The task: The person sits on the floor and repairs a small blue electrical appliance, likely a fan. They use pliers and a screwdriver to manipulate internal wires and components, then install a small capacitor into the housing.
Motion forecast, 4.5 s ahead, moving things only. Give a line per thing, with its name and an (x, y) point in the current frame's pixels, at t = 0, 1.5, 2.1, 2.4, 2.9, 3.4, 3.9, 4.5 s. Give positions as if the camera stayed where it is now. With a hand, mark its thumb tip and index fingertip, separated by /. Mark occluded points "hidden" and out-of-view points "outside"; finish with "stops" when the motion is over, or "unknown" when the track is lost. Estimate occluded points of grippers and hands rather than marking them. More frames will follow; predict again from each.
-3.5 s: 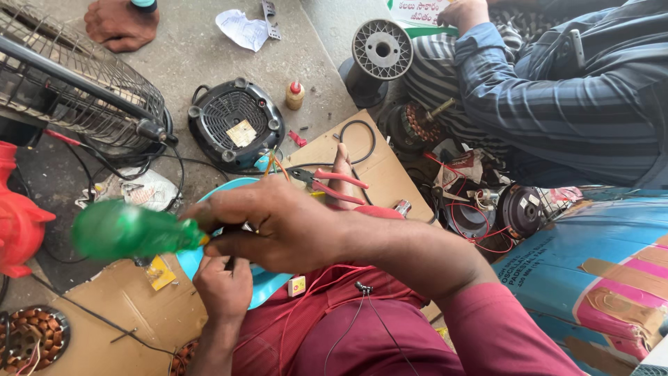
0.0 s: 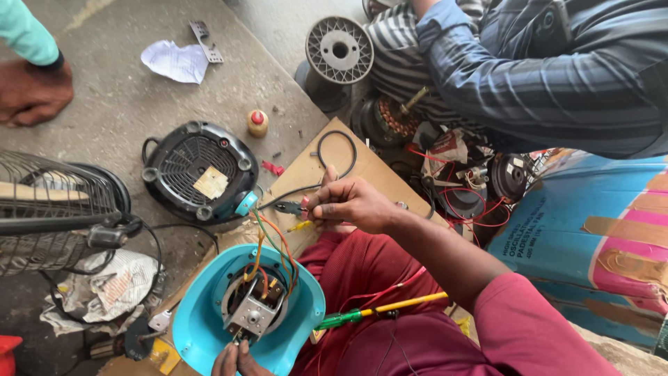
blue appliance housing with motor: (248, 308) (215, 335) (209, 341) (219, 324) (235, 321) (206, 317) (203, 338) (205, 339)
red-handled pliers: (308, 209) (286, 211) stops
small oil bottle with red cap: (257, 123) (257, 123) (257, 123) (257, 123) (250, 123) (296, 92) (268, 186) (257, 193)
left hand: (240, 349)/(233, 353) (219, 370)/outside (216, 371)/outside (217, 361)/(205, 369) (225, 360)/(215, 367) (204, 354)/(190, 365) (201, 361)/(186, 371) (202, 361)/(188, 370)
right hand: (318, 212)/(309, 213) (245, 331)/(234, 327) (318, 194)/(325, 188) (330, 148)/(329, 146) (231, 111)/(225, 127) (276, 116)/(261, 125) (246, 242)/(225, 223) (239, 251)/(231, 233)

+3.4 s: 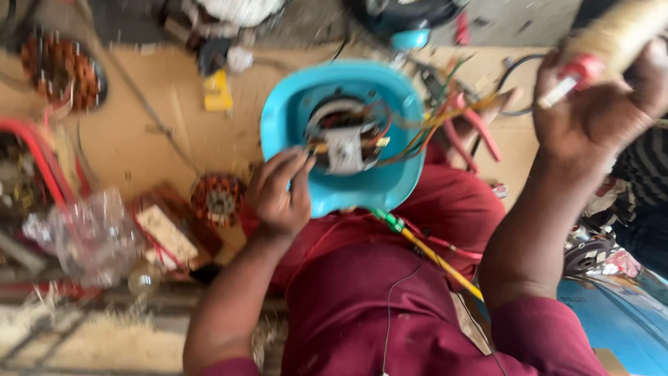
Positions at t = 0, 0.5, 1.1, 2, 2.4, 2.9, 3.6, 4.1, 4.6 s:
blue appliance housing with motor: (342, 136) (331, 151) (330, 153) (329, 153) (330, 153) (329, 153) (329, 146) (352, 136) (339, 136)
small oil bottle with red cap: (611, 44) (465, 91) (451, 82) (455, 75) (457, 77) (457, 74) (496, 64) (532, 12) outside
left hand: (307, 158)/(299, 155) (304, 162)/(296, 158) (304, 162)/(296, 158) (306, 161)/(296, 157) (306, 161)/(298, 155) (306, 162)/(297, 157) (304, 158)/(295, 152) (324, 155)/(315, 134) (334, 160)/(332, 149)
right hand: (645, 51)/(605, 39) (459, 126)/(456, 86) (438, 125)/(449, 102) (437, 122)/(449, 101) (438, 123)/(447, 101) (438, 121)/(449, 102) (501, 99)/(481, 82) outside/(536, 8) outside

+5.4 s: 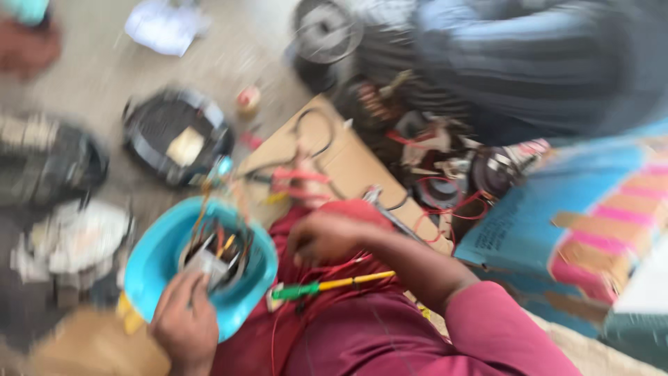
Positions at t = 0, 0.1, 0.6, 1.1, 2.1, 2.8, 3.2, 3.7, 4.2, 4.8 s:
blue appliance housing with motor: (200, 266) (206, 266) (209, 267) (200, 277) (175, 289) (176, 289) (176, 288) (175, 291) (178, 288) (212, 301)
long screwdriver with green handle and yellow shaft: (339, 283) (339, 283) (300, 282) (357, 240) (121, 284) (106, 313) (106, 308) (97, 296) (147, 285) outside
left hand: (200, 278)/(197, 273) (202, 274)/(200, 267) (204, 272)/(195, 259) (196, 283)/(191, 271) (184, 289)/(167, 281) (184, 288)/(173, 281) (185, 288)/(173, 279) (185, 289)/(172, 279) (185, 290)/(172, 281) (187, 283)/(174, 278)
right hand: (305, 259)/(299, 258) (308, 282)/(305, 276) (302, 297)/(303, 281) (338, 235)/(331, 223) (107, 309)/(87, 302) (83, 340)/(23, 297) (73, 334)/(51, 301) (74, 304)/(45, 285) (148, 300)/(102, 277) outside

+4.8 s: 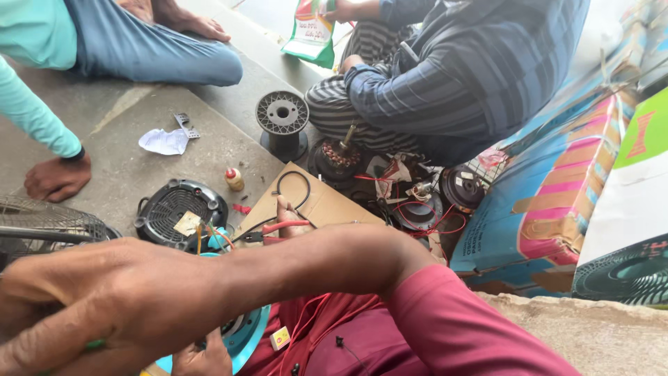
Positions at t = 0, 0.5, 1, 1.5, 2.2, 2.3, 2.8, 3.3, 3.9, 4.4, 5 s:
blue appliance housing with motor: (228, 332) (233, 327) (185, 313) (178, 311) (183, 313) (180, 313) (179, 314) (178, 313) (178, 313) (172, 317) (172, 318)
long screwdriver with green handle and yellow shaft: (96, 344) (65, 344) (30, 345) (126, 309) (117, 317) (121, 319) (120, 316) (113, 306) (133, 297) (105, 315) (111, 310)
left hand: (204, 318)/(191, 314) (206, 321)/(194, 314) (195, 320)/(171, 318) (193, 318)/(165, 315) (190, 315)/(167, 311) (190, 315)/(168, 310) (189, 316)/(167, 312) (188, 315)/(166, 312) (192, 313)/(160, 312) (204, 314)/(151, 312) (223, 311)/(145, 315)
right hand: (54, 354)/outside outside/(2, 373) (67, 346)/outside (164, 286)/(130, 280) (163, 292)/(126, 293) (164, 294)/(126, 295) (171, 292)/(140, 297) (164, 287)/(109, 284) (143, 288)/(130, 281) (139, 297)/(131, 313) (123, 296)/(132, 304)

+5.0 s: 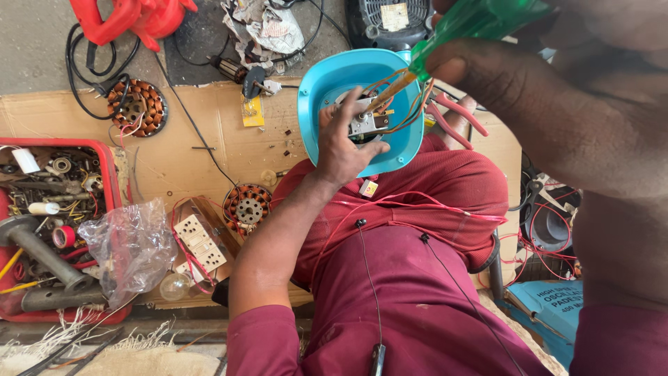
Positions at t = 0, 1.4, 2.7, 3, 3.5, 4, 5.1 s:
long screwdriver with green handle and yellow shaft: (415, 73) (424, 79) (418, 88) (418, 90) (439, 71) outside (523, 213)
left hand: (388, 149)/(355, 87) (367, 119)/(346, 86) (363, 120)/(350, 89) (365, 122)/(352, 89) (364, 125)/(367, 106) (370, 127)/(367, 105) (402, 159)/(391, 153)
right hand: (452, 75)/(425, 86) (470, 83)/(456, 85) (468, 99)/(449, 44) (467, 110)/(442, 40) (519, 94)/outside outside (535, 170)/(538, 177)

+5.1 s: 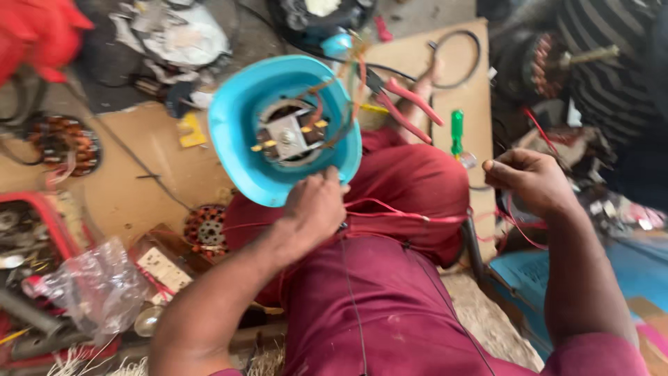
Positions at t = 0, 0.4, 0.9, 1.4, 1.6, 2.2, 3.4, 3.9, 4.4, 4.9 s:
blue appliance housing with motor: (285, 129) (259, 119) (257, 161) (191, 225) (186, 227) (192, 227) (197, 223) (194, 219) (190, 230) (198, 225)
red-handled pliers: (402, 102) (384, 89) (401, 132) (376, 184) (343, 213) (323, 219) (343, 205) (343, 216) (335, 232) (329, 222)
left hand: (343, 183)/(332, 177) (314, 171)/(300, 174) (245, 152)/(235, 177) (124, 213)/(140, 224) (122, 213)/(137, 218) (135, 209)/(143, 214) (178, 207)/(160, 188) (187, 209)/(168, 189) (188, 201)/(172, 167) (186, 206)/(178, 186)
right hand: (488, 160)/(493, 165) (398, 125)/(405, 98) (426, 154)/(423, 148) (396, 230)/(396, 212) (358, 255)/(353, 224) (339, 265)/(321, 229) (381, 237)/(377, 239) (383, 248)/(376, 250) (367, 278)/(359, 271) (388, 267)/(342, 262)

